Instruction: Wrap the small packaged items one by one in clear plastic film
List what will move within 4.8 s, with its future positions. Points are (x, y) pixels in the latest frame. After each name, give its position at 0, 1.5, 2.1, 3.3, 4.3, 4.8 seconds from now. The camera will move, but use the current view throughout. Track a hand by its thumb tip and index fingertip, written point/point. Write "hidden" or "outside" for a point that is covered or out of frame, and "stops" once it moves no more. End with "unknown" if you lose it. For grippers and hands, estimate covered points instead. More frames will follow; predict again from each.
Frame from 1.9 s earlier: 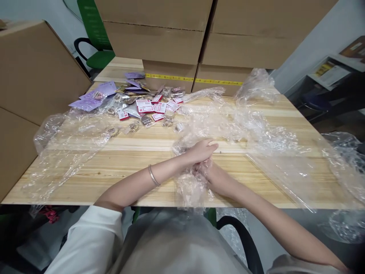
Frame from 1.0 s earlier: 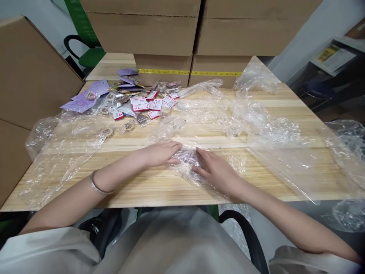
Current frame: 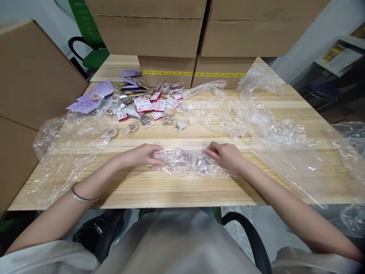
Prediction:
clear plastic film sheet: (191, 161) (198, 161) (194, 158) (186, 154) (283, 94) hidden
small clear-packaged item: (181, 158) (204, 162) (192, 162) (186, 154) (285, 94) hidden
left hand: (168, 164)/(160, 161) (187, 156)/(191, 151) (190, 164)/(193, 165) (182, 164)/(190, 152) (189, 160)/(190, 143) (194, 160)/(201, 153)
right hand: (205, 150)/(210, 152) (223, 169)/(211, 153) (195, 155)/(202, 145) (186, 160)/(183, 150) (288, 81)/(285, 85) unknown

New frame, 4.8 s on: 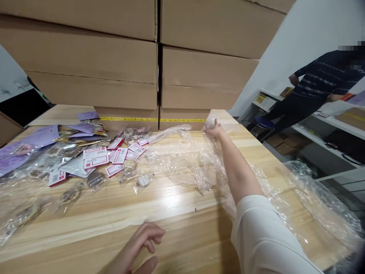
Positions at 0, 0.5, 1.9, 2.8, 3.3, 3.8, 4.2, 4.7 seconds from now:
large clear plastic film sheet: (182, 164) (182, 164) (149, 184) (160, 165) (174, 187) (155, 202) (152, 213) (155, 219)
crumpled clear plastic film: (220, 123) (218, 129) (186, 150) hidden hidden hidden hidden hidden
left hand: (154, 254)/(166, 236) (154, 243)/(160, 238) (106, 214)/(103, 224) unknown

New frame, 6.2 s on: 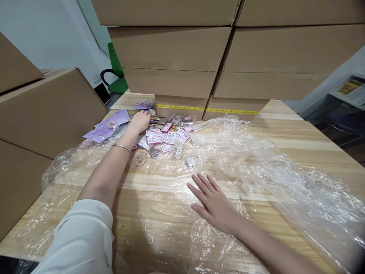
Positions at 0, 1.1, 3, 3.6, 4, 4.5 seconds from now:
large clear plastic film sheet: (177, 209) (177, 209) (187, 189) (188, 191) (186, 191) (192, 191)
flat purple packet: (146, 111) (201, 210) (194, 199) (201, 200) (203, 205) (202, 202)
left hand: (147, 121)/(150, 117) (188, 212)/(191, 206) (137, 214)/(151, 183) (141, 195)/(137, 195) (194, 229)/(204, 205) (160, 201)/(175, 197)

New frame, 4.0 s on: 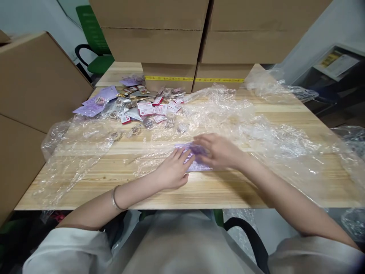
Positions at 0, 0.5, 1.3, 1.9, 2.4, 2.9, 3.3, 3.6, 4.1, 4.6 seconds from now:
large clear plastic film sheet: (180, 158) (185, 158) (182, 149) (184, 159) (181, 159) (174, 159) (172, 161) (169, 161) (161, 161) (153, 163)
flat purple packet: (193, 157) (192, 156) (189, 148) (189, 158) (184, 159) (184, 155) (184, 155) (184, 155) (180, 157) (175, 158)
left hand: (186, 176)/(194, 158) (156, 160)/(170, 156) (140, 144)/(142, 147) (155, 175)/(166, 161) (142, 154)/(143, 159) (192, 176)/(197, 157) (192, 171)/(197, 155) (187, 165)/(195, 154) (188, 168)/(192, 154) (151, 178)/(148, 191)
right hand: (200, 156)/(194, 144) (218, 161)/(203, 153) (220, 144)/(225, 153) (223, 170)/(208, 155) (219, 155)/(218, 158) (204, 167)/(195, 151) (221, 155)/(233, 163) (198, 162)/(200, 148) (184, 170)/(180, 144) (181, 159)/(173, 151)

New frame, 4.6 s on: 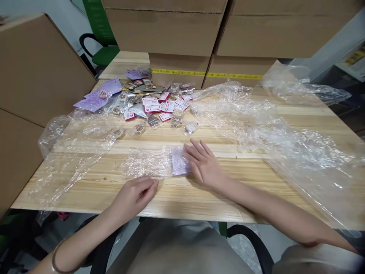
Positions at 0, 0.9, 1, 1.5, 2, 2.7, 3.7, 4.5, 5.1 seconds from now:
large clear plastic film sheet: (157, 163) (193, 154) (194, 154) (185, 158) (191, 165) (208, 170) (273, 82) (292, 67) hidden
flat purple packet: (182, 161) (184, 156) (187, 158) (185, 158) (190, 166) (206, 170) (272, 83) (291, 67) hidden
crumpled clear plastic film: (294, 84) (294, 84) (294, 84) (294, 84) (294, 84) (294, 84) (292, 85) (270, 120) hidden
left hand: (156, 184)/(151, 197) (195, 167)/(203, 150) (194, 167)/(201, 150) (192, 173)/(196, 162) (193, 189)/(196, 149) (205, 174)/(203, 171) (206, 150)/(204, 161) (208, 156)/(205, 168) (213, 159)/(210, 171)

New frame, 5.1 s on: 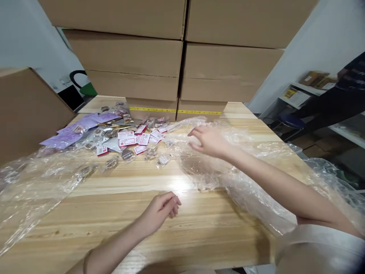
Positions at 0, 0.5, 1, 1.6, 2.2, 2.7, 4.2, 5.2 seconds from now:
clear plastic film sheet: (194, 152) (184, 157) (161, 173) (152, 209) (154, 210) (149, 218) (154, 228) (154, 228)
small clear-packaged trinket: (163, 160) (163, 160) (163, 160) (163, 160) (163, 160) (163, 160) (163, 160) (147, 185)
small clear-packaged charm: hidden hidden hidden hidden (146, 159) (146, 159) (157, 150) (155, 168)
left hand: (179, 197)/(180, 208) (164, 194)/(168, 178) (142, 181)/(142, 185) (125, 176)/(136, 190) (124, 223)/(113, 242) (101, 203)/(101, 198) (148, 206)/(154, 187) (147, 194)/(151, 174)
right hand: (191, 143)/(190, 135) (181, 153)/(180, 145) unknown

